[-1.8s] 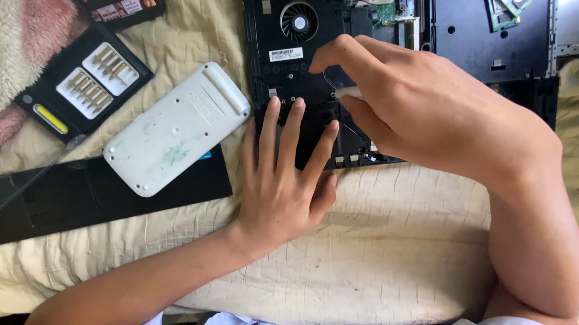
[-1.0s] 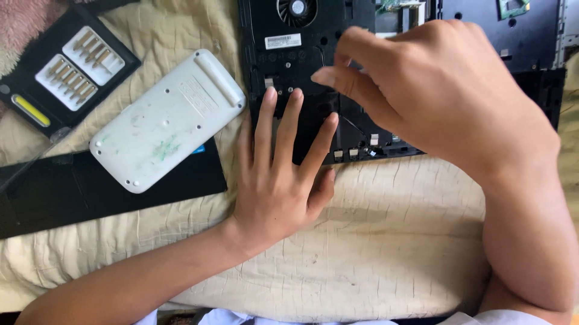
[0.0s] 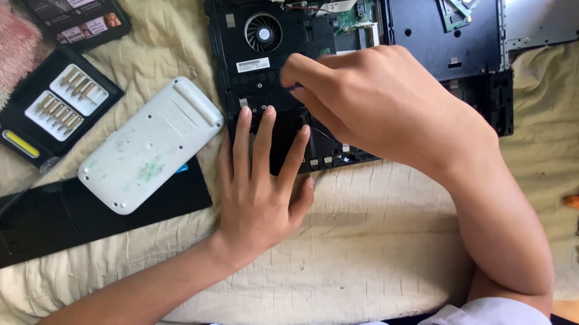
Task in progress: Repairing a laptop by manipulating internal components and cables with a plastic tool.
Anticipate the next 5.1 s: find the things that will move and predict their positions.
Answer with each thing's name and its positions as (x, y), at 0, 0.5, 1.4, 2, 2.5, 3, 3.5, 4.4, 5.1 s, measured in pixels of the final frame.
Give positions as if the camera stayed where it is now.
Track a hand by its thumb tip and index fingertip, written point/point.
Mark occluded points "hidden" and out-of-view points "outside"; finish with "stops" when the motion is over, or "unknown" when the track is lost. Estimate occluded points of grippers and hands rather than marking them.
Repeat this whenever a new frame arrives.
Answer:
right hand: (303, 87)/(303, 83) (304, 92)/(290, 72) (297, 99)/(272, 81) (307, 99)/(297, 76) (300, 101)/(311, 85) (307, 92)/(297, 88) (308, 101)/(290, 83) (298, 91)/(317, 91) (292, 97)/(319, 93)

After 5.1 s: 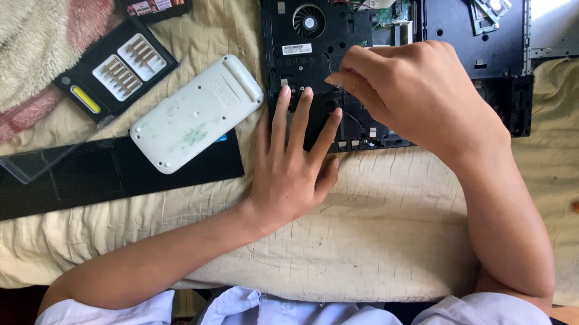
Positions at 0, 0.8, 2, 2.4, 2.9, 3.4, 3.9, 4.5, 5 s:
white-handled screwdriver tool: hidden (356, 78) hidden (347, 84) (350, 77) (354, 69) (358, 61) (353, 68) (356, 67)
left hand: (336, 155)/(340, 111) (337, 155)/(341, 110) (336, 155)/(341, 110) (336, 155)/(340, 111) (386, 188)/(376, 141) (369, 160)/(367, 118) (348, 132)/(353, 105) (357, 136)/(348, 110) (369, 153)/(359, 102)
right hand: (334, 77)/(358, 76) (347, 85)/(346, 68) (350, 77)/(341, 61) (366, 85)/(354, 71) (330, 79)/(358, 62) (376, 73)/(364, 69) (360, 57)/(375, 59) (356, 75)/(350, 59) (344, 73)/(371, 62)

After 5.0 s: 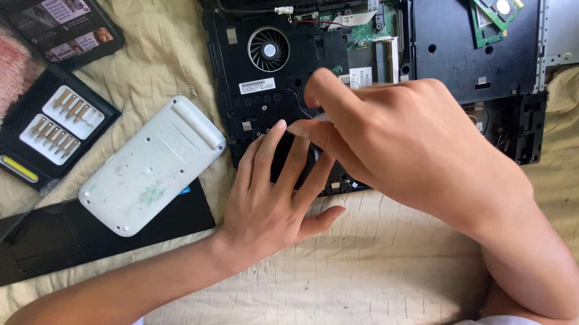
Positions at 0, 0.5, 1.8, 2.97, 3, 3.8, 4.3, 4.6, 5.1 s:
white-handled screwdriver tool: (320, 117) hidden hidden hidden hidden hidden hidden (312, 130) (317, 129)
left hand: (345, 208)/(331, 149) (346, 205)/(326, 147) (337, 199)/(314, 149) (332, 195)/(314, 150) (333, 195)/(316, 147) (331, 194)/(312, 155) (332, 194)/(310, 160) (330, 195)/(313, 160) (334, 197)/(320, 146)
right hand: (306, 125)/(338, 111) (313, 118)/(345, 131) (322, 127)/(330, 141) (297, 117)/(346, 135) (294, 111)/(350, 130) (293, 110)/(341, 139) (302, 134)/(330, 148) (291, 132)/(313, 112) (346, 129)/(348, 155)

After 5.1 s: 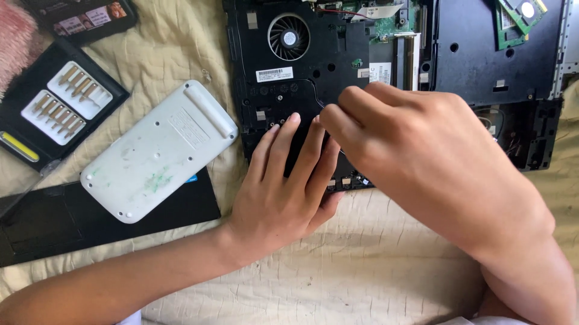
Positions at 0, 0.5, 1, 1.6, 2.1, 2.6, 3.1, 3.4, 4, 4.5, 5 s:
white-handled screwdriver tool: (337, 119) (342, 119) (338, 114) hidden hidden hidden hidden (348, 112) (313, 116) (304, 117) hidden
left hand: (345, 190)/(334, 138) (344, 189)/(328, 147) (340, 186)/(331, 141) (341, 186)/(335, 138) (339, 188)/(330, 142) (340, 188)/(330, 141) (335, 206)/(321, 146) (335, 208)/(318, 148) (337, 209)/(317, 149) (337, 207)/(317, 147) (336, 207)/(311, 147)
right hand: (364, 120)/(366, 147) (307, 106)/(347, 91) (330, 110)/(361, 123) (377, 122)/(369, 150) (330, 117)/(353, 139) (333, 112)/(353, 139) (328, 111)/(342, 137) (338, 107)/(334, 124) (299, 109)/(297, 124) (302, 112)/(295, 126) (283, 121)/(304, 129)

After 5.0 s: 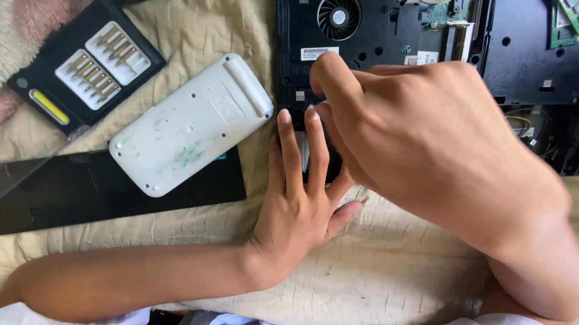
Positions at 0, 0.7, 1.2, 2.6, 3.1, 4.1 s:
white-handled screwdriver tool: hidden hidden (339, 105) (325, 104) (323, 107) (316, 107)
left hand: (366, 198)/(353, 133) (370, 182)/(342, 125) (340, 120)/(327, 110) (306, 127)/(323, 109) (330, 106)/(321, 124) (326, 106)/(335, 112)
right hand: (334, 101)/(360, 110) (330, 93)/(338, 110) (294, 110)/(350, 7) (280, 114)/(379, 133) (351, 72)/(361, 117) (327, 76)/(361, 129)

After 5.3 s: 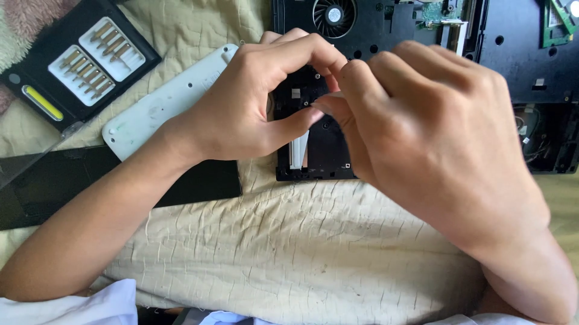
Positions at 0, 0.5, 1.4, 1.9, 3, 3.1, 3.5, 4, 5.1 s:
white-handled screwdriver tool: (333, 96) hidden hidden (361, 65) (348, 71) (349, 70) (348, 69) (340, 71) (330, 76)
left hand: (331, 105)/(342, 87) (313, 108)/(359, 79) (280, 97)/(335, 4) (298, 88)/(338, 14) (286, 93)/(348, 40) (292, 94)/(345, 39) (341, 82)/(333, 71) (342, 80)/(342, 74) (325, 68)/(318, 94)
right hand: (327, 87)/(356, 91) (369, 80)/(351, 105) (339, 96)/(338, 108) (353, 52)/(362, 76) (340, 59)/(342, 62) (337, 61)/(347, 62) (303, 86)/(353, 56) (330, 55)/(373, 78) (328, 88)/(427, 125)

